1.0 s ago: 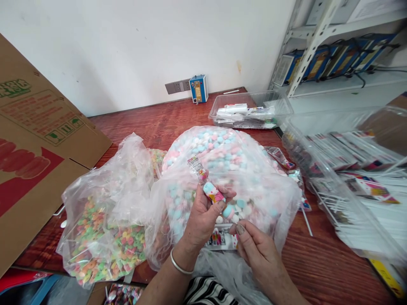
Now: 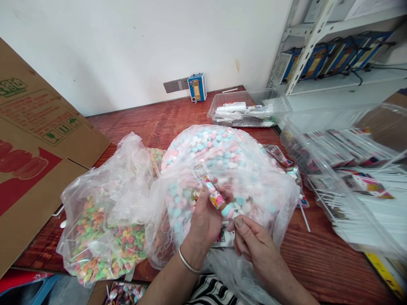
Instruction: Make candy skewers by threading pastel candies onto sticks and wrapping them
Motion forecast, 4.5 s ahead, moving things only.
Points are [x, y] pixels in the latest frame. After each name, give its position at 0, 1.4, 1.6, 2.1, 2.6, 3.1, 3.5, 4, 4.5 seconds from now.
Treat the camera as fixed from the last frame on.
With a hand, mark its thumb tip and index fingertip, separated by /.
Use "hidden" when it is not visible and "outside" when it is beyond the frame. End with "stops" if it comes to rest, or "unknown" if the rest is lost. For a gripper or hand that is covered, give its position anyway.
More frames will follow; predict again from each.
candy skewer in a printed clear wrapper: [216, 197] [219, 197] [217, 194] [212, 201] [219, 194] [222, 189] [220, 185] [229, 192] [228, 191]
left hand: [208, 184]/[215, 182] [217, 187]/[221, 188] [211, 186]/[218, 182] [202, 180]/[205, 183] [215, 188]/[221, 186] [222, 192]/[229, 187] [221, 191]/[226, 185] [231, 199]/[235, 191] [233, 199]/[235, 194]
right hand: [236, 218]/[230, 232] [232, 222]/[226, 226] [235, 217]/[228, 229] [230, 229]/[230, 244] [235, 220]/[230, 231] [238, 218]/[232, 230] [238, 219]/[234, 227] [241, 205]/[240, 199] [236, 203]/[235, 200]

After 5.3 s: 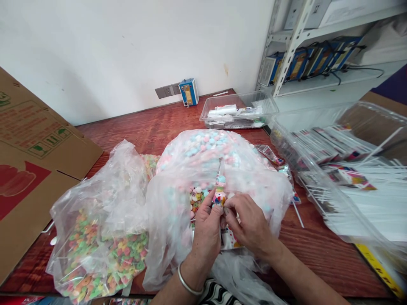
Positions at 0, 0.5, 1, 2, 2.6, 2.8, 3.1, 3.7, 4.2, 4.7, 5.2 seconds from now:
candy skewer in a printed clear wrapper: [219, 196] [222, 193] [219, 194] [200, 206] [203, 207] [205, 208] [207, 207] [206, 210] [215, 199] [208, 204] [207, 207]
left hand: [223, 202]/[220, 189] [226, 204]/[218, 186] [224, 201]/[222, 189] [188, 181]/[197, 179] [192, 184]/[201, 190] [193, 184]/[204, 190] [200, 187]/[212, 192] [192, 181]/[197, 187] [209, 193]/[207, 188] [203, 190]/[206, 191] [201, 187]/[211, 186]
right hand: [229, 207]/[226, 213] [230, 204]/[226, 199] [227, 209]/[221, 209] [224, 224]/[221, 227] [222, 225]/[216, 220] [222, 224]/[219, 225] [222, 217]/[221, 227] [225, 234]/[220, 237] [230, 220]/[224, 220] [226, 223]/[219, 226] [219, 228]/[216, 241]

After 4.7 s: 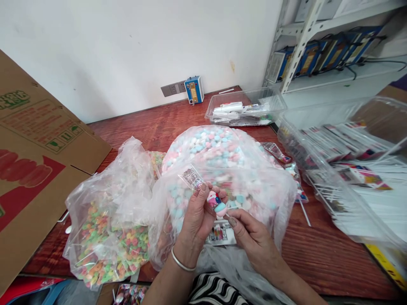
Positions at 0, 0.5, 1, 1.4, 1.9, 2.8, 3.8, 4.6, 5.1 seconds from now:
candy skewer in a printed clear wrapper: [213, 199] [212, 202] [216, 208] [215, 209] [213, 201] [208, 206] [211, 200] [207, 204] [208, 205]
left hand: [208, 184]/[211, 186] [206, 182]/[216, 182] [219, 188]/[223, 190] [216, 186]/[216, 192] [213, 187]/[212, 179] [196, 180]/[205, 184] [201, 179]/[205, 176] [196, 178]/[202, 178] [199, 184]/[206, 187]
right hand: [231, 218]/[223, 220] [224, 222]/[221, 234] [224, 214]/[221, 210] [226, 220]/[222, 220] [231, 215]/[228, 225] [225, 229]/[223, 239] [229, 218]/[230, 232] [224, 220]/[223, 234] [224, 222]/[221, 224]

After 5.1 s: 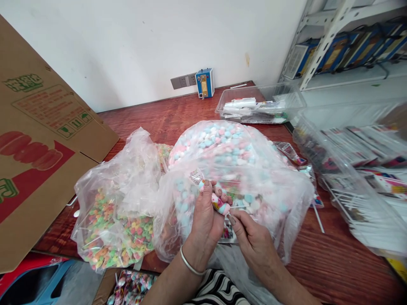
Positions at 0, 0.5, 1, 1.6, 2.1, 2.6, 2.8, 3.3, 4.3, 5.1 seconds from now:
left hand: [209, 179]/[215, 184] [213, 184]/[216, 177] [202, 181]/[207, 176] [205, 183]/[206, 177] [213, 187]/[217, 183] [204, 182]/[209, 185] [205, 183]/[211, 185] [214, 189]/[220, 187] [207, 186]/[211, 183] [216, 188]/[220, 182]
right hand: [233, 220]/[228, 222] [231, 219]/[228, 228] [229, 222]/[226, 230] [231, 218]/[224, 227] [232, 220]/[227, 227] [227, 220]/[224, 232] [229, 223]/[225, 219] [228, 215]/[226, 225] [232, 222]/[225, 218] [230, 215]/[225, 213]

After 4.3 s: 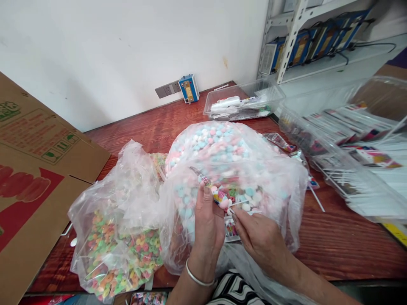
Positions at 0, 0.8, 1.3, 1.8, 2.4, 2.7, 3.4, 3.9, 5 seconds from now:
candy skewer in a printed clear wrapper: [218, 196] [219, 206] [222, 194] [221, 191] [210, 204] [214, 204] [217, 198] [213, 195] [219, 184]
left hand: [206, 187]/[211, 183] [215, 187]/[219, 181] [235, 205]/[222, 180] [229, 200]/[210, 181] [195, 177]/[198, 173] [201, 179]/[206, 179] [221, 190]/[214, 182] [202, 175]/[201, 170] [226, 189]/[224, 182]
right hand: [237, 218]/[230, 216] [234, 212]/[229, 210] [238, 201]/[233, 207] [234, 208]/[229, 211] [232, 217]/[230, 235] [233, 225]/[228, 225] [232, 220]/[234, 231] [235, 214]/[234, 221] [236, 209]/[233, 220]

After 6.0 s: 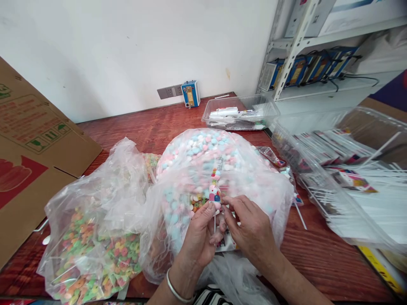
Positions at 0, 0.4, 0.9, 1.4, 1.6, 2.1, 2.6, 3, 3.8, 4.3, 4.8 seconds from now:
candy skewer in a printed clear wrapper: [215, 194] [218, 196] [217, 195] [221, 194] [220, 193] [222, 194] [220, 196] [219, 201] [195, 208] [196, 204] [198, 204]
left hand: [217, 203]/[220, 205] [216, 203]/[223, 208] [220, 205]/[216, 192] [218, 205]/[213, 190] [218, 208]/[210, 191] [218, 212]/[212, 193] [215, 205]/[216, 190] [218, 205]/[224, 194] [183, 183]/[189, 183] [183, 183]/[186, 181] [188, 186]/[193, 184]
right hand: [226, 205]/[221, 203] [227, 204]/[225, 210] [225, 211]/[222, 214] [229, 207]/[229, 201] [227, 209]/[226, 205] [226, 206]/[225, 212] [227, 210]/[221, 211] [229, 210]/[224, 212] [224, 230]/[217, 227] [224, 230]/[214, 223] [221, 229]/[216, 226]

